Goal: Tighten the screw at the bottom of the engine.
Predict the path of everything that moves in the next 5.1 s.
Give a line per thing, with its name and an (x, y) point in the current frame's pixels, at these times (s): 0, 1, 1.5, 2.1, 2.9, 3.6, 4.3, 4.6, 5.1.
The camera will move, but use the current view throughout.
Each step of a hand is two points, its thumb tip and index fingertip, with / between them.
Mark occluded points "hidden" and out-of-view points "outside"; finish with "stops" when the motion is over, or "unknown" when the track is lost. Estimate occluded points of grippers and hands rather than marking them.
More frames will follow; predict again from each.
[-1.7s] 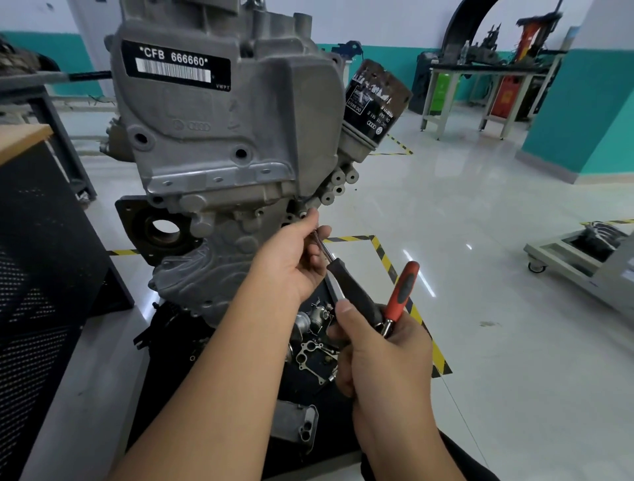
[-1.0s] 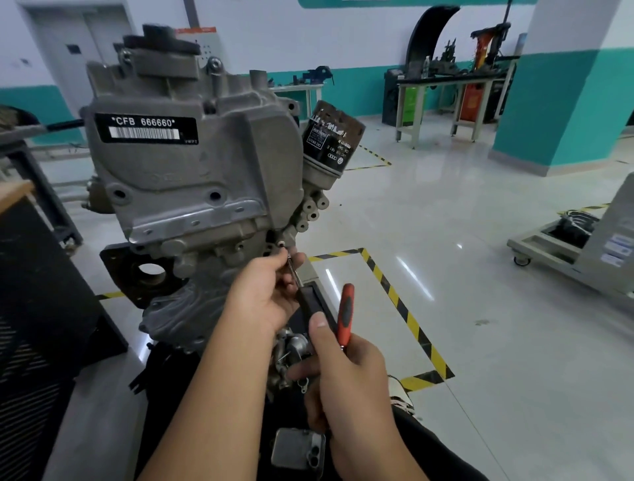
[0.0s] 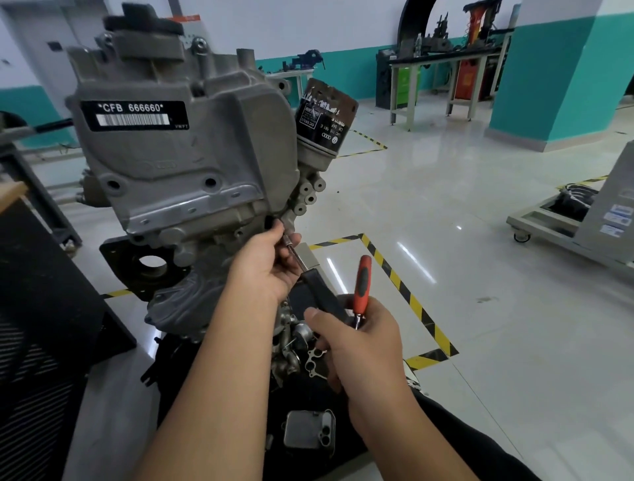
red-handled ratchet wrench: (361, 303) (355, 294) (369, 294) (373, 294) (351, 301) (360, 292) (375, 287) (365, 291) (369, 289)
left hand: (284, 223)/(291, 232) (291, 229)/(294, 239) (286, 231)/(291, 235) (291, 226)/(294, 238) (283, 224)/(291, 235) (287, 229)/(297, 236) (293, 225)/(297, 239) (295, 231)/(297, 239) (301, 233)/(306, 248)
right hand: (309, 307)/(326, 307) (306, 299)/(314, 316) (336, 283)/(335, 318) (320, 298)/(336, 309) (304, 299)/(321, 312) (333, 282)/(330, 309) (320, 300)/(339, 303) (324, 288)/(327, 304) (316, 299)/(329, 306)

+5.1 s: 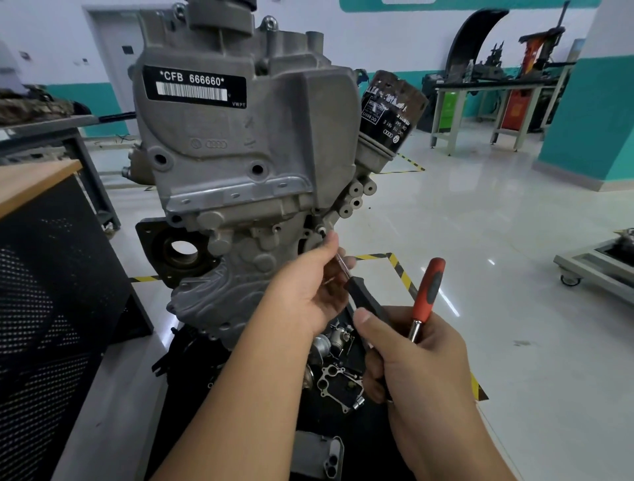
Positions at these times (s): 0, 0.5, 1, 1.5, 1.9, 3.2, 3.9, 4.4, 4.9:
red-handled ratchet wrench: (422, 308) (426, 311) (424, 310) (401, 312) (415, 309) (415, 311) (433, 312) (416, 313) (410, 313)
left hand: (345, 237)/(348, 253) (348, 254)/(357, 257) (340, 253)/(350, 254) (345, 252)/(345, 257) (342, 254)/(345, 258) (342, 254)/(348, 259) (341, 253)/(349, 254) (341, 254)/(349, 257) (343, 246)/(344, 253)
right hand: (357, 311)/(370, 322) (378, 295)/(375, 320) (382, 296)/(372, 319) (360, 300)/(352, 319) (373, 295)/(363, 317) (374, 297)/(370, 320) (386, 297)/(388, 322) (377, 303)/(368, 317) (362, 307)/(364, 320)

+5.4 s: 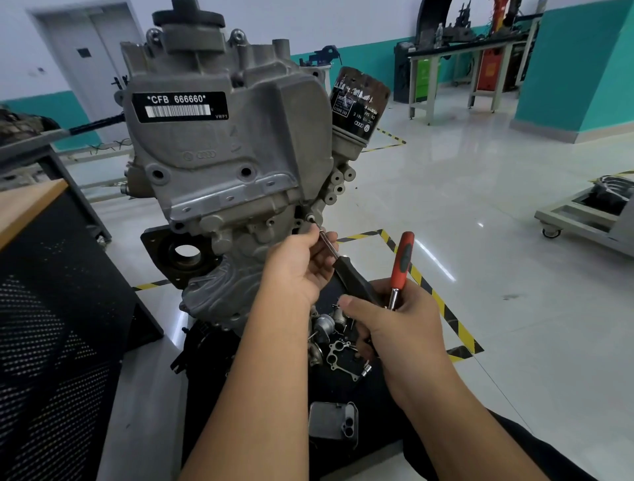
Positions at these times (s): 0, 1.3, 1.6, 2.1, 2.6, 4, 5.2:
black-handled socket screwdriver: (352, 277) (341, 284) (342, 278) (347, 284) (341, 277) (354, 280) (358, 274)
red-handled ratchet wrench: (398, 277) (382, 290) (392, 284) (391, 284) (386, 280) (414, 283) (434, 275)
left hand: (320, 229)/(328, 232) (315, 211)/(325, 223) (320, 218)/(328, 225) (326, 235)/(334, 237) (322, 237)/(332, 232) (318, 208)/(321, 222) (305, 212)/(313, 218)
right hand: (342, 294)/(364, 295) (353, 279)/(349, 299) (356, 269)/(360, 282) (354, 271)/(350, 295) (353, 273)/(349, 294) (356, 293)/(379, 283) (362, 296)/(389, 280)

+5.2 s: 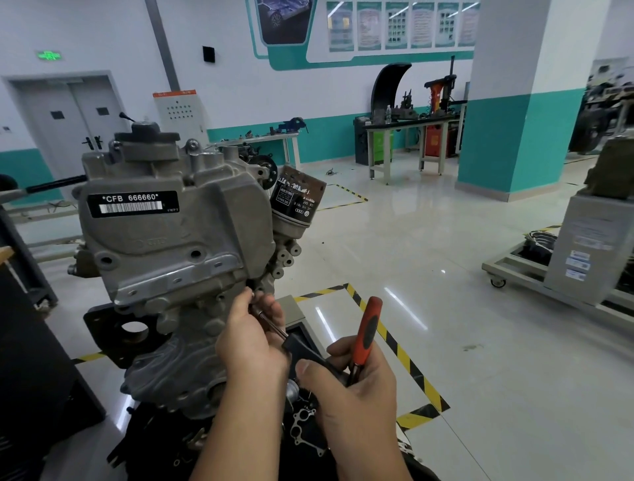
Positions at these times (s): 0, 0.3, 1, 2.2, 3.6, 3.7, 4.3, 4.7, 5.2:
black-handled socket screwdriver: (298, 350) (301, 350) (327, 339) (313, 361) (297, 359) (298, 357) (297, 348) (295, 360) (293, 359)
red-handled ratchet wrench: (361, 351) (365, 350) (397, 346) (369, 368) (329, 362) (332, 359) (332, 350) (328, 359) (326, 365)
left hand: (253, 288)/(259, 294) (249, 287)/(254, 290) (270, 295)/(278, 296) (263, 325)/(273, 322) (269, 312)/(278, 317) (268, 311)/(276, 315) (265, 303)/(274, 316) (273, 316)/(284, 313) (279, 313)/(285, 314)
right hand: (296, 375)/(321, 357) (299, 369)/(327, 351) (335, 350)/(361, 338) (319, 357)/(337, 366) (294, 370)/(291, 386) (296, 367)/(293, 379) (296, 356)/(294, 370) (295, 355)/(285, 354) (301, 355)/(292, 366)

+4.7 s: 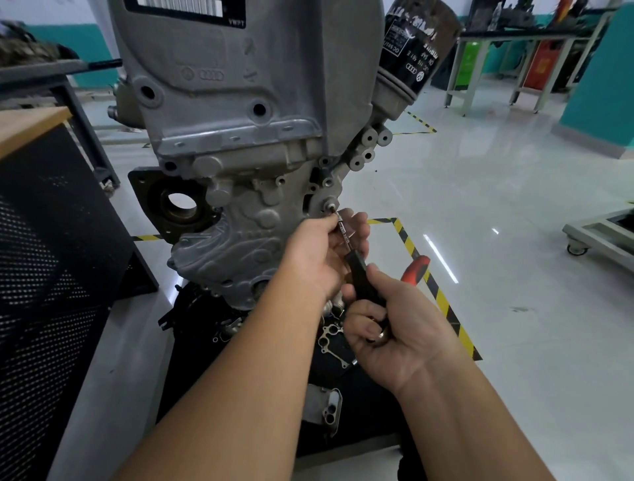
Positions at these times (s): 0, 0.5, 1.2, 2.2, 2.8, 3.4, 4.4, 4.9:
black-handled socket screwdriver: (360, 273) (356, 270) (349, 273) (361, 263) (372, 269) (364, 267) (365, 267) (368, 263)
red-handled ratchet wrench: (410, 279) (401, 285) (381, 307) (443, 287) (430, 284) (413, 276) (415, 292) (422, 291)
left hand: (336, 220)/(351, 218) (345, 217)/(352, 219) (344, 228)/(357, 230) (368, 236)/(367, 247) (368, 247)/(372, 252) (371, 246)/(368, 248) (368, 239)/(367, 253) (365, 241)/(371, 253)
right hand: (363, 266)/(359, 260) (372, 267)/(358, 278) (352, 284)/(334, 313) (365, 268)/(395, 279) (397, 262)/(386, 287) (356, 272)/(366, 284) (370, 275)/(369, 305) (384, 273)/(375, 302)

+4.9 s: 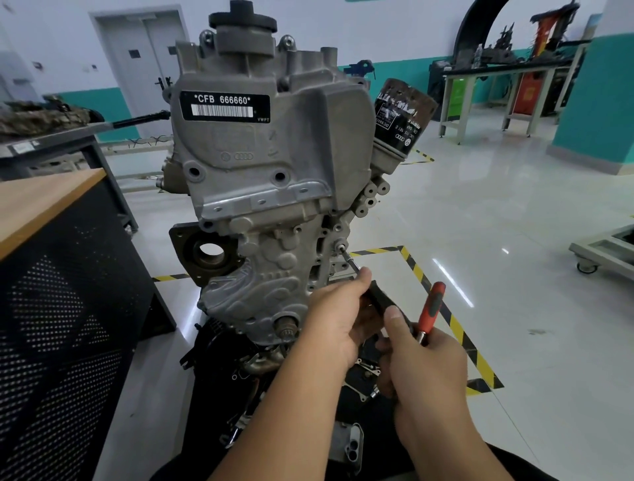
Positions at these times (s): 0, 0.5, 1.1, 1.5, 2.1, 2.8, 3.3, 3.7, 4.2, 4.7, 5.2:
black-handled socket screwdriver: (377, 297) (371, 307) (376, 299) (373, 302) (371, 302) (373, 308) (370, 306) (364, 303) (370, 306) stops
red-handled ratchet wrench: (427, 320) (415, 319) (435, 316) (435, 316) (431, 319) (422, 320) (431, 319) (424, 317) (419, 323) (411, 321) (416, 320)
left hand: (373, 277)/(380, 288) (371, 281)/(379, 288) (374, 279)/(376, 287) (376, 281)/(375, 288) (371, 287)/(376, 292) (372, 285)/(379, 292) (371, 284)/(371, 290) (371, 279)/(374, 287) (345, 256)/(353, 264) (348, 245)/(354, 254) (348, 248)/(352, 254)
right hand: (392, 305)/(387, 332) (394, 306)/(378, 328) (380, 307)/(389, 327) (380, 311)/(392, 325) (381, 308)/(388, 325) (386, 309)/(381, 328) (376, 309)/(393, 328) (370, 310)/(391, 326) (384, 314)/(381, 325) (387, 310)/(373, 325) (372, 313)/(383, 330)

